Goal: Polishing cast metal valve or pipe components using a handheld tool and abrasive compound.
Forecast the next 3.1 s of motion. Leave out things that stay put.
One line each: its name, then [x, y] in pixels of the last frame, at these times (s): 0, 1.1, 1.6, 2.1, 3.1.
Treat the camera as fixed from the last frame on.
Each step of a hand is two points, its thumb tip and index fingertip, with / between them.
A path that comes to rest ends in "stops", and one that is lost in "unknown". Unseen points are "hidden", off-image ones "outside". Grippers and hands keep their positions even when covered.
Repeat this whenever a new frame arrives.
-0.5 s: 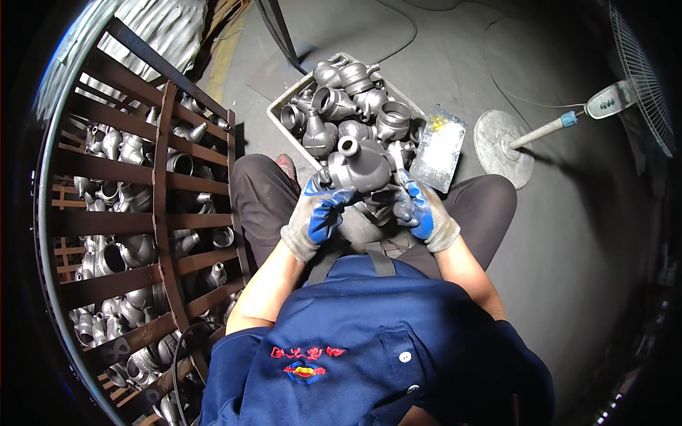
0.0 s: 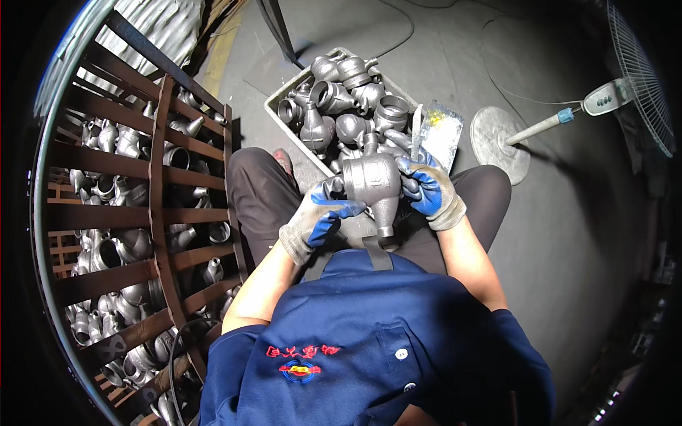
slim metal scraping blade: [416, 134] [405, 161] [411, 139] [417, 115] [411, 112]
left hand: [363, 206]/[366, 187] [356, 204]/[359, 183] [357, 212]/[361, 194] [359, 194]/[370, 172] [349, 171]/[365, 163]
right hand: [405, 164]/[390, 138] [406, 175]/[392, 174] [385, 194]/[375, 172] [405, 138]/[398, 138] [398, 146]/[394, 137]

